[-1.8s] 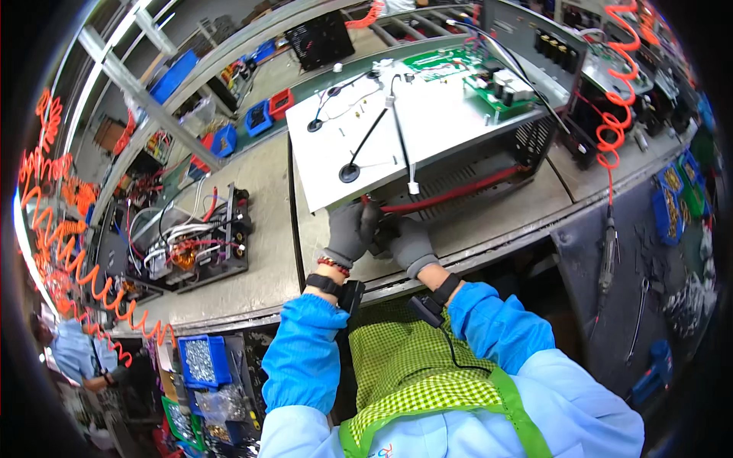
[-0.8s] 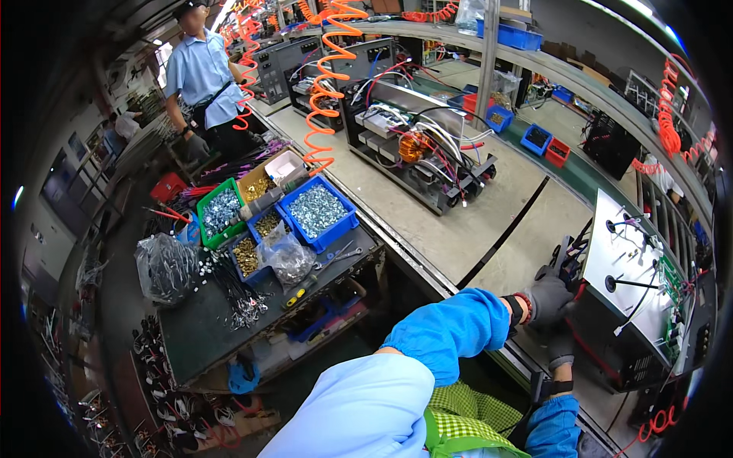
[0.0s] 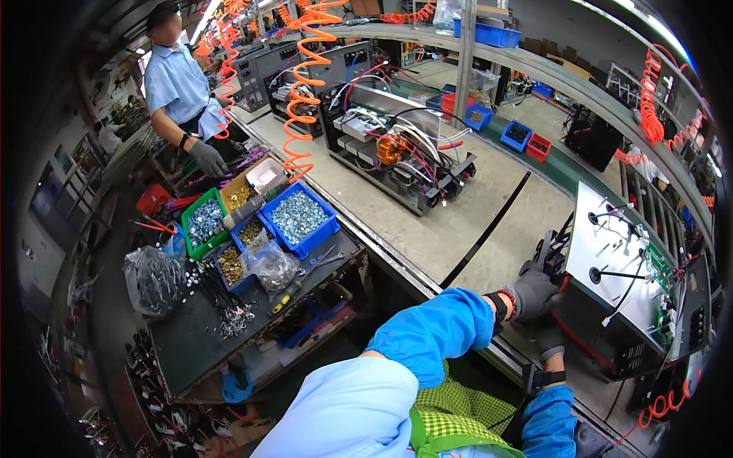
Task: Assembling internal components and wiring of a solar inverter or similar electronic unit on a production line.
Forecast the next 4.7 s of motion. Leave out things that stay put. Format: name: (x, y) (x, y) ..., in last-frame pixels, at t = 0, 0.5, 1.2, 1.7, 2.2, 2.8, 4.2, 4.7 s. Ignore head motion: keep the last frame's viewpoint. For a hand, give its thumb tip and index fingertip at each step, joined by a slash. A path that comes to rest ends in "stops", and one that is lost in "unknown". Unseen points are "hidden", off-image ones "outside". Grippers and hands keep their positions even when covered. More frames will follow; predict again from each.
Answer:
silver combination wrench: outside outside outside outside outside outside hidden (571, 383)
left hand: (557, 299)/(545, 301) (559, 297)/(546, 300) (558, 297)/(546, 300) (557, 293)/(550, 298) (539, 278)/(527, 282) (531, 291)/(531, 278) (541, 290)/(537, 286) (544, 292)/(539, 292)
right hand: (532, 315)/(538, 298) (520, 323)/(531, 302) (522, 320)/(535, 297) (523, 321)/(529, 305) (509, 301)/(506, 299) (526, 318)/(537, 304) outside (557, 409)/(550, 395)

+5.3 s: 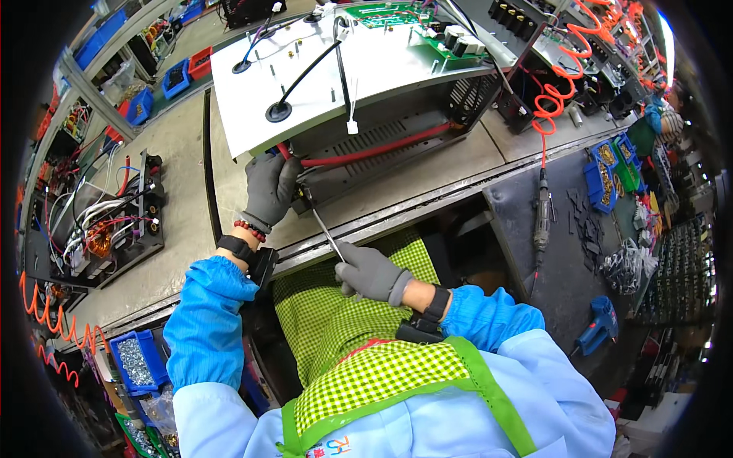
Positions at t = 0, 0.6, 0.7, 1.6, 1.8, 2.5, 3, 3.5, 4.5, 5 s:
silver combination wrench: (330, 239) (327, 244) (325, 230) (335, 230) (316, 258) (348, 205) (363, 181) (367, 183) (346, 227) (325, 237)
left hand: (295, 163)/(295, 164) (302, 164)/(298, 171) (302, 165)/(299, 171) (326, 168)/(321, 164) (304, 184)/(304, 171) (301, 172)/(298, 167) (298, 173)/(294, 166) (303, 176)/(301, 165) (300, 165)/(298, 169) (298, 165)/(297, 175)
right hand: (341, 270)/(333, 256) (333, 274)/(326, 252) (334, 270)/(334, 240) (345, 258)/(347, 262) (322, 248)/(322, 250) (340, 162)/(341, 151) (298, 195)/(296, 198) (298, 198)/(299, 200) (365, 253)/(358, 249) (330, 267)/(337, 278)

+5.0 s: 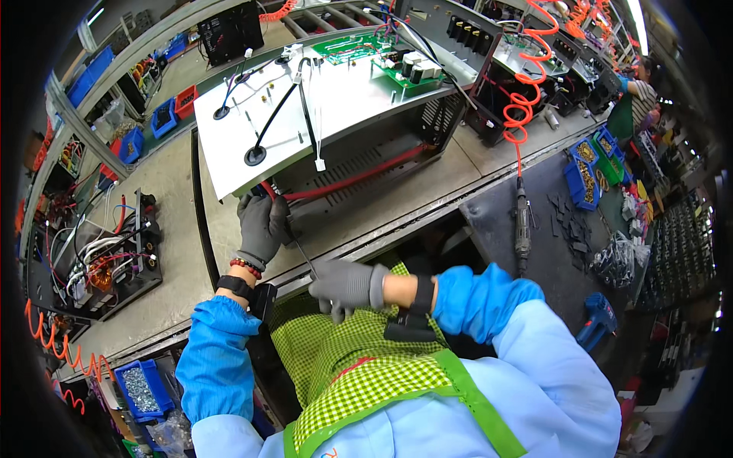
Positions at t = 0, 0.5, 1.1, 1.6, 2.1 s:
silver combination wrench: (310, 266) (303, 269) (300, 277) (324, 245) (560, 261)
left hand: (280, 201)/(280, 210) (277, 209)/(276, 199) (276, 207)/(274, 204) (265, 196)/(263, 189) (261, 224)/(249, 201)
right hand: (316, 293)/(324, 303) (300, 302)/(303, 302) (312, 305)/(300, 285) (339, 284)/(334, 259) (557, 276)/(562, 268)

